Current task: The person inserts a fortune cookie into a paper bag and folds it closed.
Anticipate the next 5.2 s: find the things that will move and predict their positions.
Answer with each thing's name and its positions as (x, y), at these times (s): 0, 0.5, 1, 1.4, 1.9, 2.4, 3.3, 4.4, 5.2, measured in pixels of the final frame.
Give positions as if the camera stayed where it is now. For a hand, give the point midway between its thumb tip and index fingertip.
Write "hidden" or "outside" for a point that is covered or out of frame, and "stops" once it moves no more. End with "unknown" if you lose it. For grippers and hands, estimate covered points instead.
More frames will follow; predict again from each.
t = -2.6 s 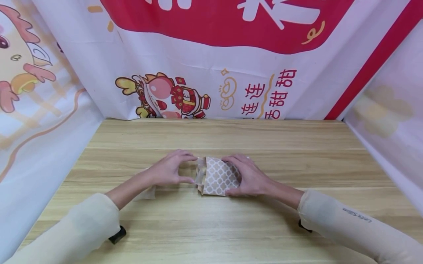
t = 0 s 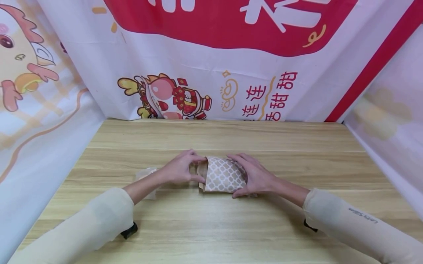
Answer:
wrapped fortune cookie: (146, 180) (146, 180) (146, 180) (146, 180) (146, 180) (146, 180) (149, 178) (156, 171) (163, 168)
left hand: (203, 170) (204, 171) (189, 165) (174, 161) (161, 162) (153, 163) (151, 171) (154, 172) (161, 168)

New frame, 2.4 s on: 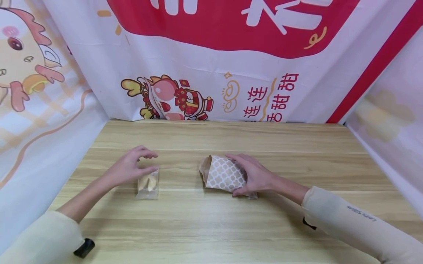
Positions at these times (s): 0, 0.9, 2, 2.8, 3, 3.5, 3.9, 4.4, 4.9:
wrapped fortune cookie: (149, 183) (151, 177) (158, 170) (165, 167) (169, 166) (178, 166) (182, 166) (187, 167) (194, 164)
left hand: (155, 163) (153, 171) (156, 172) (163, 168) (166, 168) (174, 167) (179, 166) (183, 167) (190, 165)

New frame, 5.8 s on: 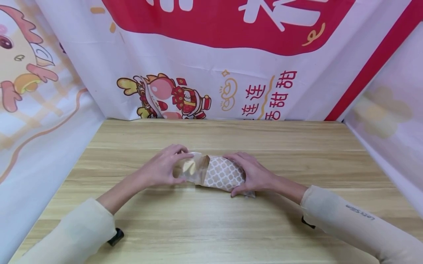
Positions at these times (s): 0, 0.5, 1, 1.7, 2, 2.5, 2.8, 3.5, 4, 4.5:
wrapped fortune cookie: (190, 167) (193, 169) (196, 170) (199, 170) (200, 169) (202, 170) (204, 170) (203, 169) hidden hidden
left hand: (187, 168) (189, 170) (191, 170) (195, 169) (197, 169) (199, 170) (203, 170) (202, 171) (201, 170) (198, 170)

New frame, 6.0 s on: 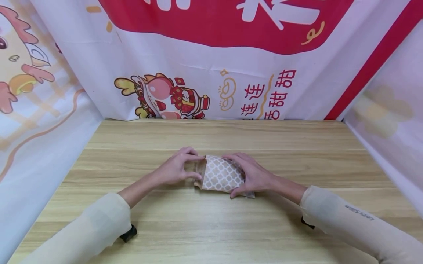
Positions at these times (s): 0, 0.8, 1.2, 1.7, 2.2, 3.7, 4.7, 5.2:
patterned paper bag: (223, 175) (223, 174) (223, 174) (223, 174) (226, 178) (218, 158) stops
left hand: (200, 168) (201, 169) (202, 168) (202, 169) (193, 163) (199, 150) (206, 155) (204, 153)
right hand: (223, 176) (223, 176) (223, 176) (223, 176) (227, 165) (227, 153) (229, 155) (228, 157)

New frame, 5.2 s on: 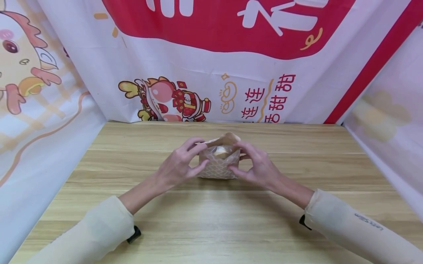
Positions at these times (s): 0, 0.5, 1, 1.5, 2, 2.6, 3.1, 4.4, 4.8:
left hand: (205, 154) (207, 158) (211, 155) (212, 146) (211, 146) (210, 146) (209, 146) (207, 143) (205, 142)
right hand: (228, 158) (226, 158) (226, 153) (227, 143) (227, 142) (227, 141) stops

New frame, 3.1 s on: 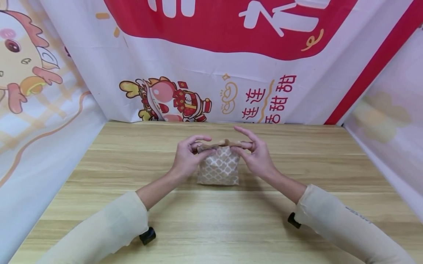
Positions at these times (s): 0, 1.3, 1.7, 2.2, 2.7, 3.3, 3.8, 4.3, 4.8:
right hand: (230, 139) (229, 138) (230, 139) (229, 142) (224, 145) (227, 143) (225, 144) (226, 145) (228, 150)

